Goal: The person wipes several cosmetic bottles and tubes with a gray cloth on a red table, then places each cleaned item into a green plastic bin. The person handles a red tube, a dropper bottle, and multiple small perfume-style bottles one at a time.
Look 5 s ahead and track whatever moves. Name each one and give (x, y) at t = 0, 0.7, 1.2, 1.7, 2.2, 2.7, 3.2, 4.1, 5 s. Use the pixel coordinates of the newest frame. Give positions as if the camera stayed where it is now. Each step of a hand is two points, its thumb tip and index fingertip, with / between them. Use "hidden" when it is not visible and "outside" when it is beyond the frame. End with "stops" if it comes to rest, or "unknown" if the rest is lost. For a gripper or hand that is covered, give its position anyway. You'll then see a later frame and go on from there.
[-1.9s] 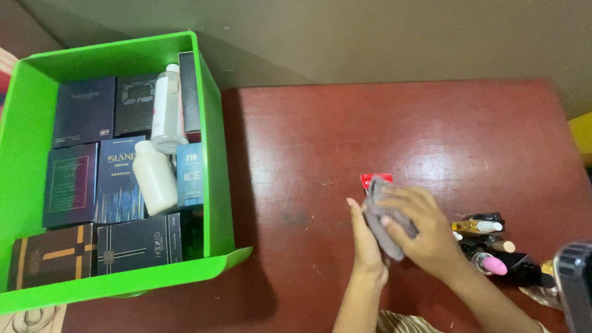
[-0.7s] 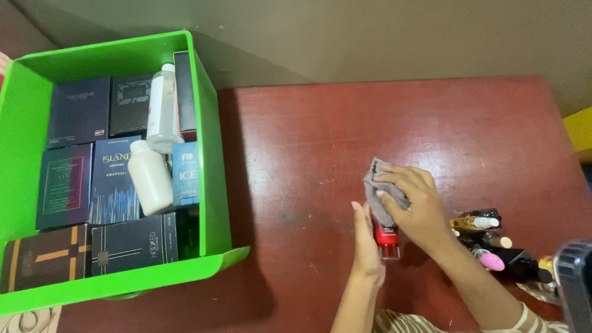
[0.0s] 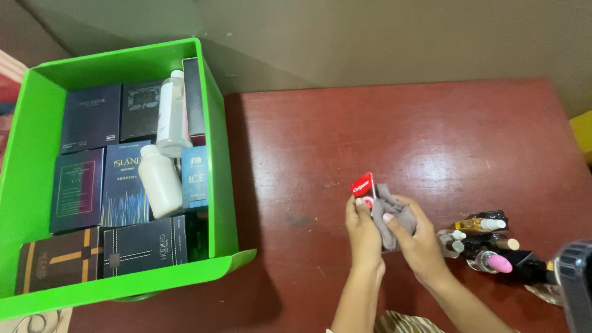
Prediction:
red Colgate toothpaste tube: (367, 199) (380, 212) (394, 225) (360, 228) (275, 252) (147, 196) (128, 176) (140, 183) (140, 201)
gray cloth: (392, 217) (385, 205) (394, 199) (379, 218) (353, 229) (335, 237) (334, 237) (331, 242) (333, 249)
left hand: (359, 202)/(366, 189) (369, 205)/(382, 193) (367, 208)/(393, 199) (346, 212)/(370, 202) (269, 219)/(290, 186) (183, 193)/(146, 172) (159, 177)/(125, 164) (187, 172)/(140, 167) (430, 249)/(424, 228)
right hand: (387, 218)/(388, 199) (386, 212)/(382, 192) (393, 208)/(391, 187) (375, 222)/(373, 197) (342, 233)/(339, 203) (335, 248)/(331, 223) (334, 250)/(330, 226) (337, 262)/(327, 220) (499, 247)/(494, 230)

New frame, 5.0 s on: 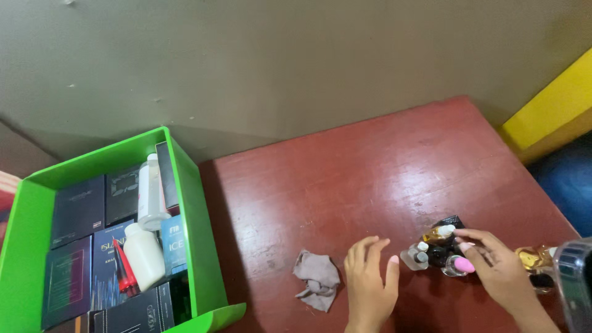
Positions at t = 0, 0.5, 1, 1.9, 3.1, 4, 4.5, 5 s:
gray cloth: (316, 280) (316, 280) (316, 280) (316, 280) (323, 275) (346, 241) (352, 257) (354, 263)
amber dropper bottle with white cap: (531, 258) (531, 258) (531, 258) (371, 226) (348, 228) (352, 243) (349, 240) (351, 237)
left hand: (394, 260)/(386, 242) (435, 250)/(433, 231) (472, 245)/(471, 227) (374, 223)/(363, 201) (334, 215)/(337, 203) (333, 237)/(337, 219) (334, 239)/(336, 220) (324, 239)/(336, 218)
right hand: (463, 246)/(456, 231) (526, 249)/(524, 236) (528, 255)/(546, 236) (418, 220)/(413, 213) (344, 297)/(339, 284) (356, 251)/(346, 223) (353, 259)/(347, 229) (353, 263)/(357, 227)

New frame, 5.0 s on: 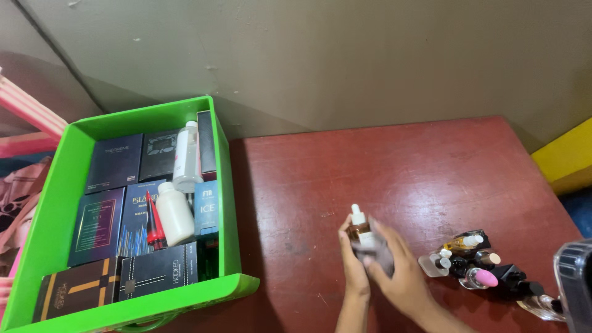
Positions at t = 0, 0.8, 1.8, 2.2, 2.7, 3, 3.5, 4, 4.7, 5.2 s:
red Colgate toothpaste tube: (154, 223) (154, 223) (154, 223) (154, 223) (154, 223) (154, 223) (154, 223) (154, 223) (154, 223) (166, 211)
gray cloth: (376, 255) (371, 256) (380, 227) (388, 234) (382, 229) (378, 250) (387, 252) (367, 255) (341, 259) (341, 259)
amber dropper bottle with white cap: (363, 237) (354, 234) (374, 241) (374, 240) (371, 238) (363, 237) (372, 251) (307, 260) (132, 234) (165, 216)
left hand: (339, 232)/(353, 214) (336, 228)/(340, 213) (352, 229)/(360, 214) (354, 225)/(368, 220) (349, 226)/(369, 222) (340, 227)/(363, 220) (360, 230)/(379, 235) (293, 232)/(319, 235) (136, 209)/(148, 201) (180, 223)/(169, 195)
right hand: (368, 259)/(377, 224) (363, 258)/(367, 229) (374, 227)/(378, 207) (381, 232)/(385, 221) (376, 229)/(384, 217) (371, 251)/(378, 236) (379, 252)/(387, 237) (347, 252)/(351, 234) (150, 269)/(149, 203) (174, 248)/(168, 208)

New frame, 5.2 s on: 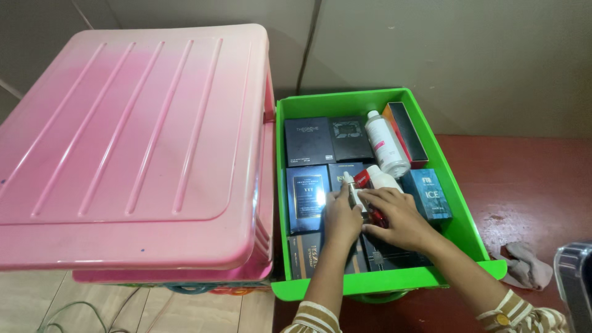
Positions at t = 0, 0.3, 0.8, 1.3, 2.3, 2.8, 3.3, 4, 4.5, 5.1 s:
gray cloth: (524, 265) (524, 265) (524, 265) (524, 265) (524, 265) (524, 265) (524, 265) (521, 275) (573, 236) outside
square clear perfume bottle with black cap: outside outside outside outside outside outside outside (552, 246) (535, 251) (558, 252)
left hand: (359, 208)/(344, 180) (360, 211)/(346, 182) (427, 212)/(402, 174) (587, 265)/(579, 227) outside outside outside (488, 220)/(520, 228) (485, 228)/(516, 238) (502, 238)/(528, 238)
right hand: (367, 231)/(362, 191) (370, 223)/(366, 199) (450, 208)/(449, 191) (583, 248)/(584, 232) outside outside outside (499, 255)/(497, 246) (528, 249)/(533, 226) (571, 262)/(571, 242)

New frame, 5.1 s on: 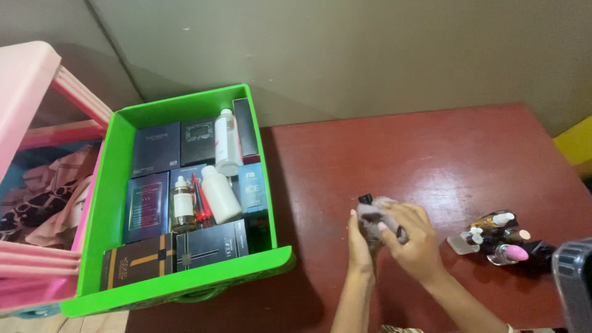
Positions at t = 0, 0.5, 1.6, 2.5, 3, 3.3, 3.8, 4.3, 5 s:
gray cloth: (381, 218) (388, 238) (373, 225) (373, 238) (375, 217) (368, 216) (374, 203) (392, 215) (375, 218)
square clear perfume bottle with black cap: (373, 225) (384, 221) (360, 219) (365, 216) (365, 218) (363, 207) (362, 207) (366, 212) (369, 215)
left hand: (351, 216)/(376, 212) (356, 212)/(373, 212) (350, 220)/(358, 218) (354, 222)/(364, 219) (354, 222)/(363, 219) (348, 210)/(358, 207) (352, 202)/(362, 201) (356, 206)/(369, 207) (352, 211)/(369, 204)
right hand: (377, 233)/(377, 214) (388, 246)/(391, 226) (371, 239)/(374, 220) (368, 243)/(372, 224) (377, 228)/(377, 210) (370, 222)/(371, 202) (375, 208)/(376, 190) (404, 208)/(396, 197) (377, 221)/(385, 209)

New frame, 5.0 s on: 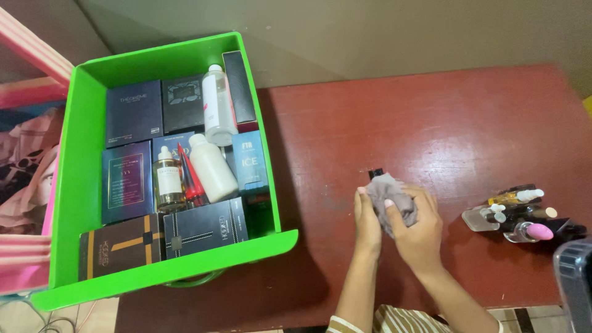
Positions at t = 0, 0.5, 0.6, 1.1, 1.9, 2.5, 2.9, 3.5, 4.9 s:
gray cloth: (391, 202) (388, 204) (402, 193) (397, 203) (389, 207) hidden hidden (400, 231) (400, 231)
square clear perfume bottle with black cap: (382, 197) (383, 198) (382, 200) (386, 200) (381, 200) (377, 200) (373, 193) (273, 180) (177, 199)
left hand: (359, 190)/(378, 183) (364, 192)/(380, 190) (364, 194)/(379, 188) (366, 195)/(381, 190) (361, 194)/(376, 191) (356, 192)/(372, 195) (353, 190)/(363, 178) (270, 206)/(232, 168) (173, 198)/(162, 177)
right hand: (389, 203)/(399, 190) (391, 204)/(401, 191) (396, 200)/(408, 188) (394, 203)/(406, 193) (389, 207)/(400, 194) (380, 229)/(391, 203) (388, 205)/(390, 186) (305, 175)/(291, 174) (211, 178)/(206, 169)

